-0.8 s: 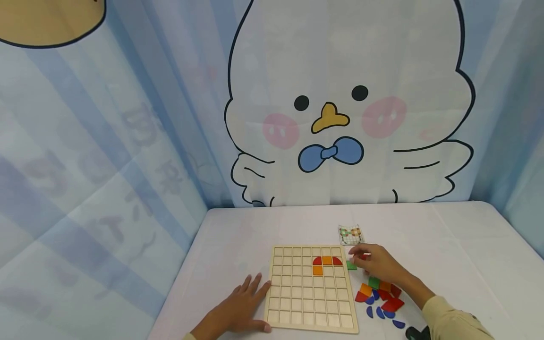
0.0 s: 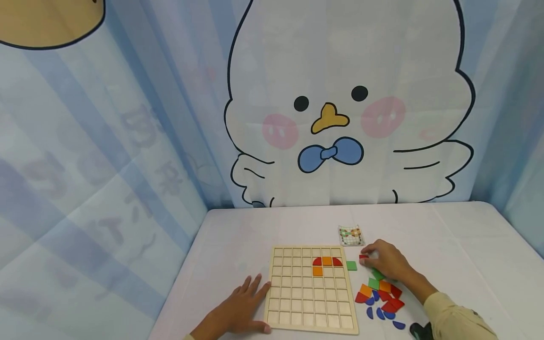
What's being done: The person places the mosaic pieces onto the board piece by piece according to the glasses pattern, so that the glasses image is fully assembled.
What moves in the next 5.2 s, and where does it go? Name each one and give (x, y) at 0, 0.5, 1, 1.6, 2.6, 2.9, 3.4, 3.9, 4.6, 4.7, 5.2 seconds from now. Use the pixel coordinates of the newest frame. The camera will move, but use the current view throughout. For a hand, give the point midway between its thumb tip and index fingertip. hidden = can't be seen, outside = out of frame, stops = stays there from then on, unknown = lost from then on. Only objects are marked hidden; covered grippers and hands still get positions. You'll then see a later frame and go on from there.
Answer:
red quarter-circle tile: (364, 258) (363, 257) (364, 258) (355, 266) (339, 273) (335, 274) (329, 279) (322, 281) stops
right hand: (362, 257) (360, 259) (359, 260) (350, 267) (338, 274) (335, 275) (329, 280) (322, 283) stops

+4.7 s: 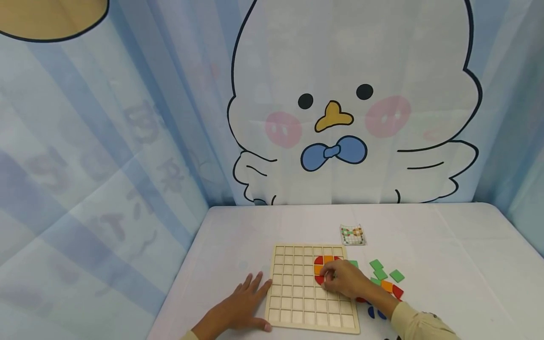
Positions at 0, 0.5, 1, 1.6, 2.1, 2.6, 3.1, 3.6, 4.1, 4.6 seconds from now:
right hand: (322, 281) (323, 280) (323, 278) (343, 264) (352, 261) (358, 269) (364, 287) (364, 288) (363, 287) (360, 283)

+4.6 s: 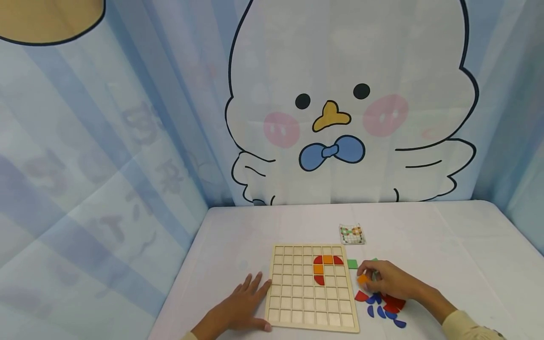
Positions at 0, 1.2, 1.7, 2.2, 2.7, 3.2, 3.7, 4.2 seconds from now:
orange square tile: (363, 280) (345, 276) (339, 277) (334, 278) (333, 279) stops
right hand: (359, 282) (344, 276) (338, 276) (334, 275) (332, 279) stops

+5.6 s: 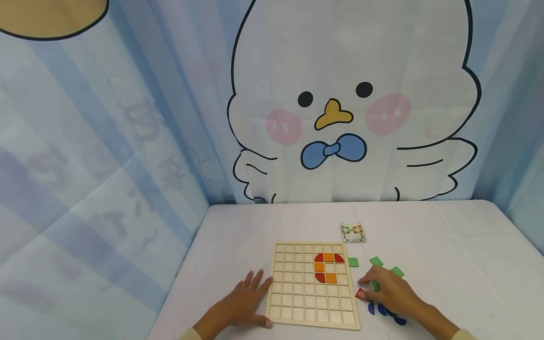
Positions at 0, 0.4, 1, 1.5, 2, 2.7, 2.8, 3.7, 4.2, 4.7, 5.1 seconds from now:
red quarter-circle tile: (360, 294) (360, 294) (359, 292) (360, 285) (356, 279) (345, 276) (344, 275) stops
right hand: (358, 290) (356, 293) (354, 294) (354, 287) (351, 279) (342, 276) stops

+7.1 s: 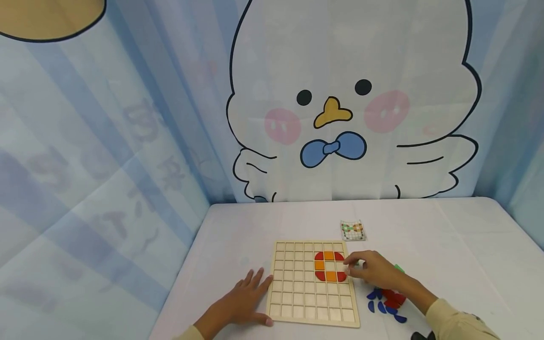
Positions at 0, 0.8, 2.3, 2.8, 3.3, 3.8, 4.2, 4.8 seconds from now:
orange square tile: hidden (388, 281) (390, 279) (381, 274) (371, 271) (361, 266) (355, 262) (345, 265)
right hand: (344, 268) (384, 280) (386, 277) (378, 275) (370, 272) (361, 266) (355, 262) (345, 265)

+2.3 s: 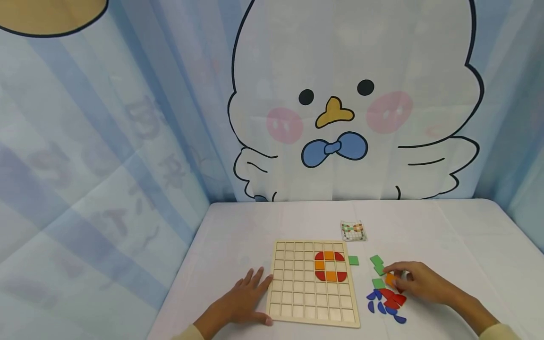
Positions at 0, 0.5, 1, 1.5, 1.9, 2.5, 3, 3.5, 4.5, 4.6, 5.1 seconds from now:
orange square tile: (390, 280) (381, 275) (371, 271) (361, 266) (355, 263) (345, 266) stops
right hand: (386, 278) (378, 275) (370, 273) (362, 266) (355, 263) (346, 265) (343, 265) (342, 265) (347, 262) (350, 265) (369, 295)

